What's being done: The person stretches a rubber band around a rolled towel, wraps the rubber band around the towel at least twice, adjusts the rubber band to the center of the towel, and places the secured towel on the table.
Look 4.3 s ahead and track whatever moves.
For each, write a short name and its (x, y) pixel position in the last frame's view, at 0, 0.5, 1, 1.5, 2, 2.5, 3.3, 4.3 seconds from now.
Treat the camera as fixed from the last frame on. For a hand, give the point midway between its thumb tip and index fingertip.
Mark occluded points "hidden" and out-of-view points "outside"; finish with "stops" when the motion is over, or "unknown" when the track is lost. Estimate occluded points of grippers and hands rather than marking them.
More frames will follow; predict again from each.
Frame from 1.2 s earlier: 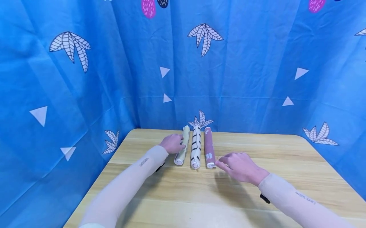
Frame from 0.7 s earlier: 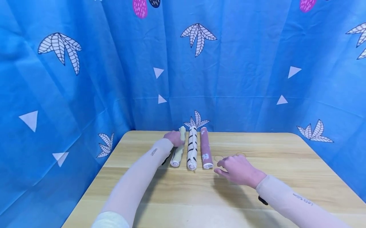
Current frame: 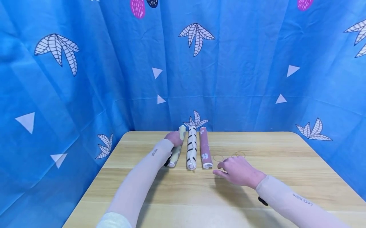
pale yellow rolled towel with gray pattern: (177, 148) (175, 144) (178, 149) (180, 153) (180, 155) (179, 155) (179, 159) (179, 161)
left hand: (178, 142) (177, 140) (180, 147) (185, 150) (187, 149) (187, 150) (190, 155) (190, 157)
right hand: (214, 173) (212, 170) (213, 170) (218, 172) (221, 172) (221, 172) (219, 163) (217, 164)

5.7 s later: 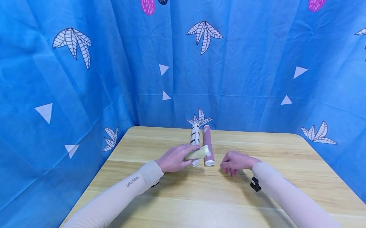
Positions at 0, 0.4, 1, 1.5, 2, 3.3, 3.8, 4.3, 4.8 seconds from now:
pale yellow rolled towel with gray pattern: (185, 158) (185, 157) (185, 157) (187, 159) (187, 161) (185, 166) (184, 174) (184, 172) (186, 168)
thin tan rubber band: hidden (226, 162) (217, 158) (214, 153) (209, 156) (203, 152) (213, 150) (203, 156) (201, 156)
right hand: (221, 170) (217, 166) (212, 160) (206, 155) (201, 159) (203, 150) (212, 145) (199, 155) (196, 156)

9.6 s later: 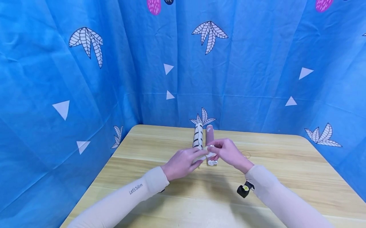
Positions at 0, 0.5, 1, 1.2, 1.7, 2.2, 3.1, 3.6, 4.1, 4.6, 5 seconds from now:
left hand: (204, 158) (201, 161) (200, 164) (199, 164) (198, 161) (200, 158) (199, 158) (202, 158) (199, 159) (200, 163) (199, 164)
right hand: (205, 149) (204, 150) (209, 150) (206, 151) (205, 157) (206, 151) (207, 152) (207, 148) (206, 149) stops

